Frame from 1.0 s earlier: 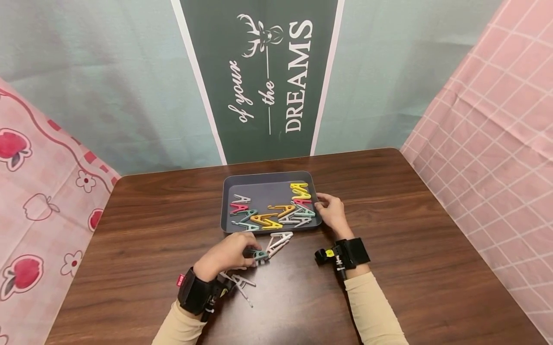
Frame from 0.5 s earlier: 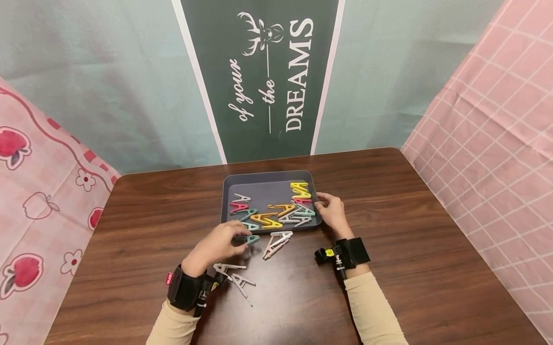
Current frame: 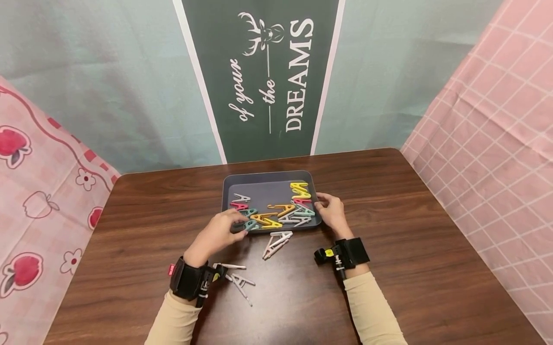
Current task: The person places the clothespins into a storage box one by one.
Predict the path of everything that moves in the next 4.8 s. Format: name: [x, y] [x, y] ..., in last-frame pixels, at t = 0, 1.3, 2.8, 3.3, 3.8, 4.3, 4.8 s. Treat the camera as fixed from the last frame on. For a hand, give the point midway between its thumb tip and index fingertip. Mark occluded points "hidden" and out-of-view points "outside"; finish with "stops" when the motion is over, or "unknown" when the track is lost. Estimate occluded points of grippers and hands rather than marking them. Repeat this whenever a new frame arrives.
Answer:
teal clothespin: [249, 225] [263, 197] [261, 194] [261, 194] [261, 194] [261, 195] [260, 198]
left hand: [251, 229] [270, 202] [266, 199] [269, 199] [266, 202] [268, 198] [270, 208]

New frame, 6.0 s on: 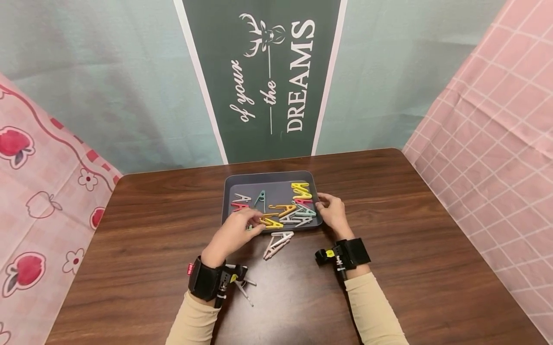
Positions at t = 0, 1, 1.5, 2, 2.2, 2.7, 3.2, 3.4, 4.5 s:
pale pink clothespin: [273, 248] [278, 245] [279, 244] [278, 245] [277, 246] [277, 247] [277, 244] [275, 241] [260, 222]
left hand: [269, 225] [276, 253] [275, 254] [273, 253] [270, 254] [272, 256] [279, 251] [279, 247] [263, 225]

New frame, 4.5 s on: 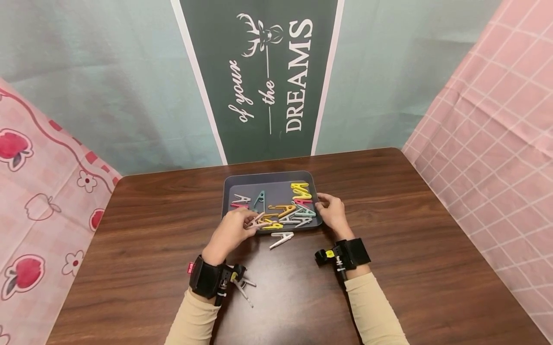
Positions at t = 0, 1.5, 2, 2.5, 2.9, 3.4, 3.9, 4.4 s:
pale pink clothespin: [259, 222] [243, 200] [241, 194] [243, 188] [245, 188] stops
left hand: [262, 225] [245, 204] [242, 196] [244, 191] stops

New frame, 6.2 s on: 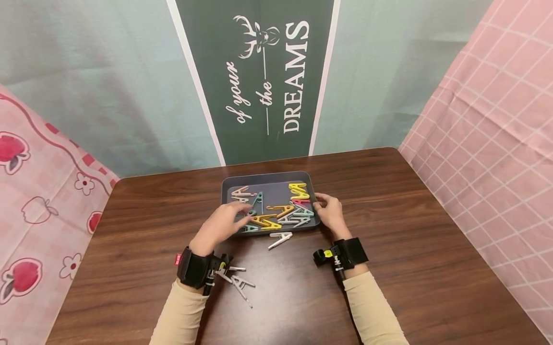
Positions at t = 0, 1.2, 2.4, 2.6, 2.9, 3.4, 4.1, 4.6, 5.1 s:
white clothespin: [229, 271] [229, 271] [230, 271] [231, 272] [231, 269] [237, 258] [238, 258] [241, 257] [247, 249]
left hand: [256, 216] [238, 238] [231, 279] [231, 279] [231, 278] [240, 266] [242, 265] [248, 264] [255, 255]

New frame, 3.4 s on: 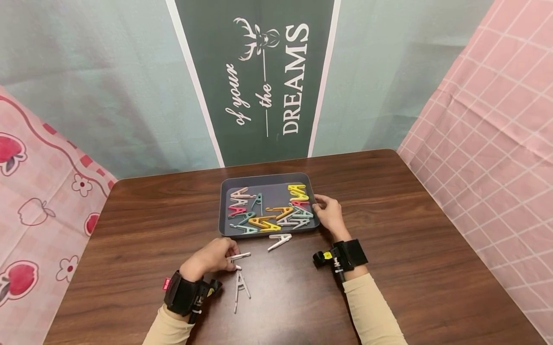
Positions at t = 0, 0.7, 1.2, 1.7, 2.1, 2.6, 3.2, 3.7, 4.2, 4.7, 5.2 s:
white clothespin: [236, 260] [237, 260] [241, 259] [247, 251] [250, 245] [252, 227] [256, 215] [260, 205] [260, 194] [262, 188] [261, 184]
left hand: [239, 268] [242, 267] [247, 265] [255, 256] [258, 250] [260, 231] [264, 220] [267, 209] [267, 197] [269, 191] [268, 187]

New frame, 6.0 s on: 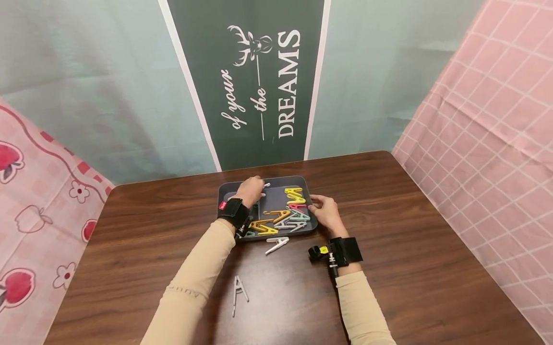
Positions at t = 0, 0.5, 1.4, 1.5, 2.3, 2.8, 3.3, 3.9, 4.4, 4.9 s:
left hand: [267, 192] [266, 194] [268, 190] [268, 190] [273, 208] [270, 223] [262, 230] [257, 238] [252, 242] [245, 258]

